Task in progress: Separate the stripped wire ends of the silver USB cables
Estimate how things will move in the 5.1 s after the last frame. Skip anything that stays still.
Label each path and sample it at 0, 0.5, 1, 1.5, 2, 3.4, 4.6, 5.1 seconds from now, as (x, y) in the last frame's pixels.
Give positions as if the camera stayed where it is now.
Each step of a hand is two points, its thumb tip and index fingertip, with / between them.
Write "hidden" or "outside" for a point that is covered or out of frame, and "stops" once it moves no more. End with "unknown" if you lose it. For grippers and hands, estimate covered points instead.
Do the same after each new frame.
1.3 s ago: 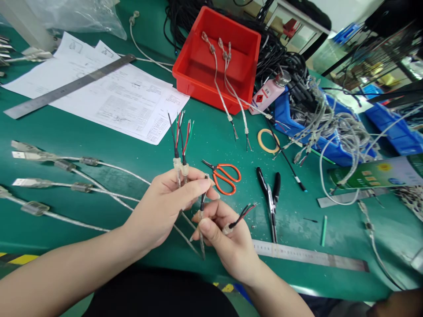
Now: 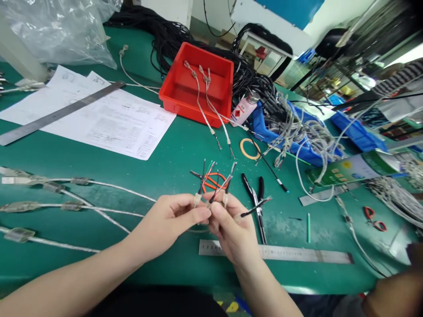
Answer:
bunch of silver USB cables: (126, 212) (125, 214) (121, 213) (119, 212) (115, 211) (123, 214) (120, 214) (117, 212)
left hand: (212, 210)/(210, 223) (205, 196)/(204, 207) (200, 196)/(193, 207) (197, 192)/(195, 200) (197, 194)/(190, 202) (206, 199)/(204, 223) (197, 196)/(194, 207) (195, 192)/(191, 195)
right hand: (214, 204)/(208, 199) (209, 210)/(203, 213) (195, 218)/(194, 222) (192, 217)/(184, 227) (187, 225)/(185, 234) (225, 199)/(214, 214) (193, 223)/(193, 221) (188, 227)/(188, 225)

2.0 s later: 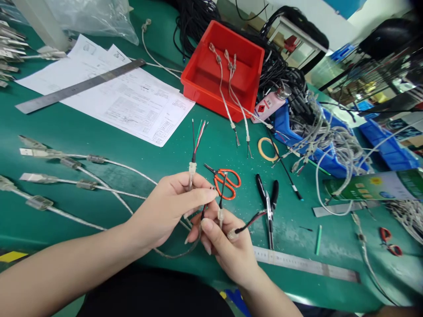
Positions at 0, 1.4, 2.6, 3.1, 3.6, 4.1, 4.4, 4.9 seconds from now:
bunch of silver USB cables: (132, 196) (140, 200) (138, 200) (134, 198) (134, 197) (137, 200) (150, 207) (141, 214)
left hand: (218, 190)/(210, 198) (227, 197)/(222, 222) (218, 193)/(213, 204) (217, 188)/(213, 191) (215, 187)/(213, 194) (224, 194)/(223, 176) (244, 256)/(239, 265) (233, 199)/(235, 203)
right hand: (203, 220)/(199, 229) (248, 200)/(232, 214) (210, 220)/(207, 217) (206, 223)/(203, 221) (199, 229)/(202, 227) (234, 209)/(228, 206) (227, 211)/(224, 205) (260, 185)/(251, 185)

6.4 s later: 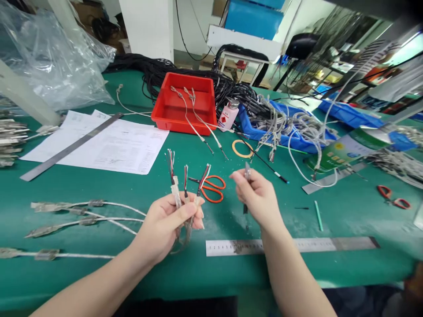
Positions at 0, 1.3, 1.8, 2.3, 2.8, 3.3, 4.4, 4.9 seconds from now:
bunch of silver USB cables: (131, 220) (151, 218) (151, 218) (154, 218) (154, 217) (147, 218) stops
silver utility knife: (247, 187) (236, 198) (236, 196) (229, 201) (232, 202) (232, 202) (232, 202) (228, 205)
left hand: (203, 203)/(199, 205) (214, 212)/(209, 211) (211, 211)/(212, 214) (218, 227)/(220, 228) (220, 231)/(220, 236) (204, 205)/(208, 211) (207, 205)/(207, 215) (206, 207)/(207, 221)
right hand: (235, 174)/(234, 180) (222, 194)/(216, 201) (227, 188)/(219, 196) (214, 210)/(208, 197) (211, 207)/(215, 214) (217, 198)/(218, 210) (215, 199)/(216, 210) (211, 207)/(212, 219)

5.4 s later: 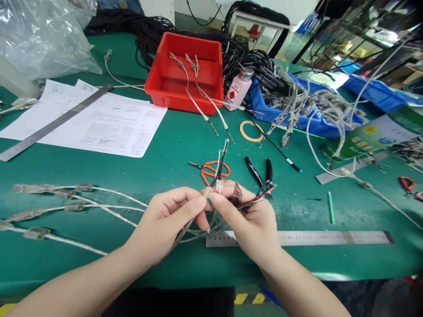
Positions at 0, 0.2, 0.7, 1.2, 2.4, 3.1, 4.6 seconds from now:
silver utility knife: (236, 199) (236, 200) (233, 201) (233, 203) hidden (225, 203) (215, 196)
left hand: (207, 197)/(207, 216) (206, 196)/(206, 217) (207, 197)/(206, 218) (207, 196)/(206, 217) (216, 205)/(217, 217) (200, 186)/(199, 209) (198, 188)/(198, 211)
right hand: (213, 195)/(211, 209) (212, 196)/(214, 208) (214, 194)/(209, 206) (213, 196)/(207, 205) (213, 191)/(204, 192) (212, 203)/(208, 179) (210, 198)/(209, 177)

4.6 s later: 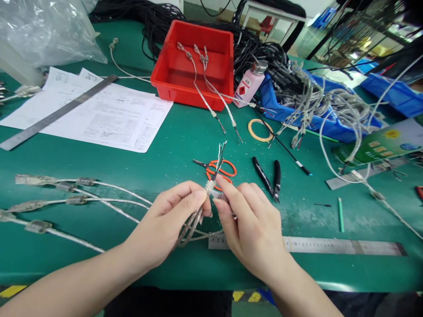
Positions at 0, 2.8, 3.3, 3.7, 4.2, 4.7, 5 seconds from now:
bunch of silver USB cables: (132, 205) hidden (103, 229) (103, 223) (114, 218) (127, 211) (123, 211)
silver utility knife: (221, 197) (251, 184) stops

